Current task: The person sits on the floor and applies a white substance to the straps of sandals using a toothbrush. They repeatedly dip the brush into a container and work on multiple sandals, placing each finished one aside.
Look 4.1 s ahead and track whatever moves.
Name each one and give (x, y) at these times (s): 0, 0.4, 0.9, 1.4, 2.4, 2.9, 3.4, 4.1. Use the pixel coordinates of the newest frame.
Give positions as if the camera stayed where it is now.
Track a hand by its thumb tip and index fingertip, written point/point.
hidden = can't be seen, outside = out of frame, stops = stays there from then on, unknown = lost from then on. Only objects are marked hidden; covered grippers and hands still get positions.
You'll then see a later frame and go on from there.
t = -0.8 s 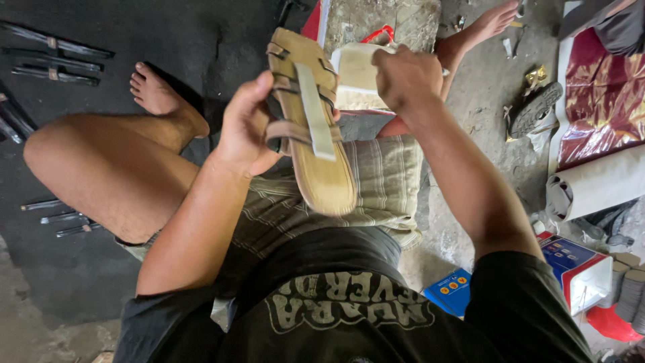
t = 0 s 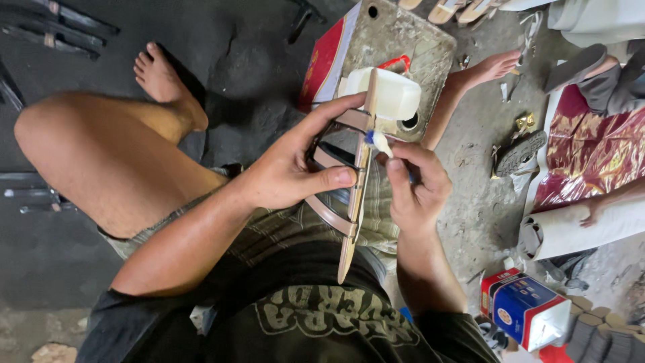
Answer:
tan strappy sandal: (355, 169) (351, 165) (353, 165) (350, 155) (318, 123) (375, 73) (311, 67) (361, 92)
blue and white toothbrush: (388, 149) (381, 171) (390, 178) (384, 189) (400, 209) (425, 164) (398, 92) (398, 156)
left hand: (354, 181)/(357, 99) (351, 167)/(347, 87) (353, 175)/(350, 96) (349, 164)/(334, 84) (287, 105)/(278, 34) (322, 120)/(347, 100) (311, 101)/(312, 96) (338, 137)/(355, 134)
right hand: (396, 158)/(399, 148) (387, 175)/(392, 167) (400, 181)/(403, 172) (389, 192)/(395, 183) (378, 218)/(370, 197) (370, 169)/(370, 144) (409, 103)/(405, 93) (409, 166)/(410, 153)

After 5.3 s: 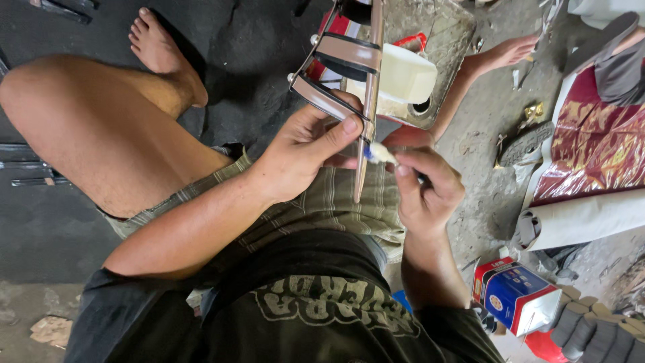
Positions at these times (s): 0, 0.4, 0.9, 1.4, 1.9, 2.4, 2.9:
tan strappy sandal: (363, 76) (367, 83) (361, 83) (336, 53) (362, 63) (336, 33) (331, 52)
blue and white toothbrush: (389, 157) (392, 149) (385, 160) (379, 208) (452, 134) (443, 81) (408, 76)
left hand: (351, 123)/(361, 114) (354, 130)/(366, 122) (347, 121)/(360, 112) (336, 92)/(357, 87) (346, 108)/(358, 52) (338, 82)/(311, 6) (325, 89)/(310, 32)
right hand: (401, 161)/(402, 154) (402, 157)/(404, 149) (395, 165)/(396, 159) (363, 158)/(387, 157) (406, 110)/(427, 113) (447, 90)/(454, 72) (417, 84)/(417, 74)

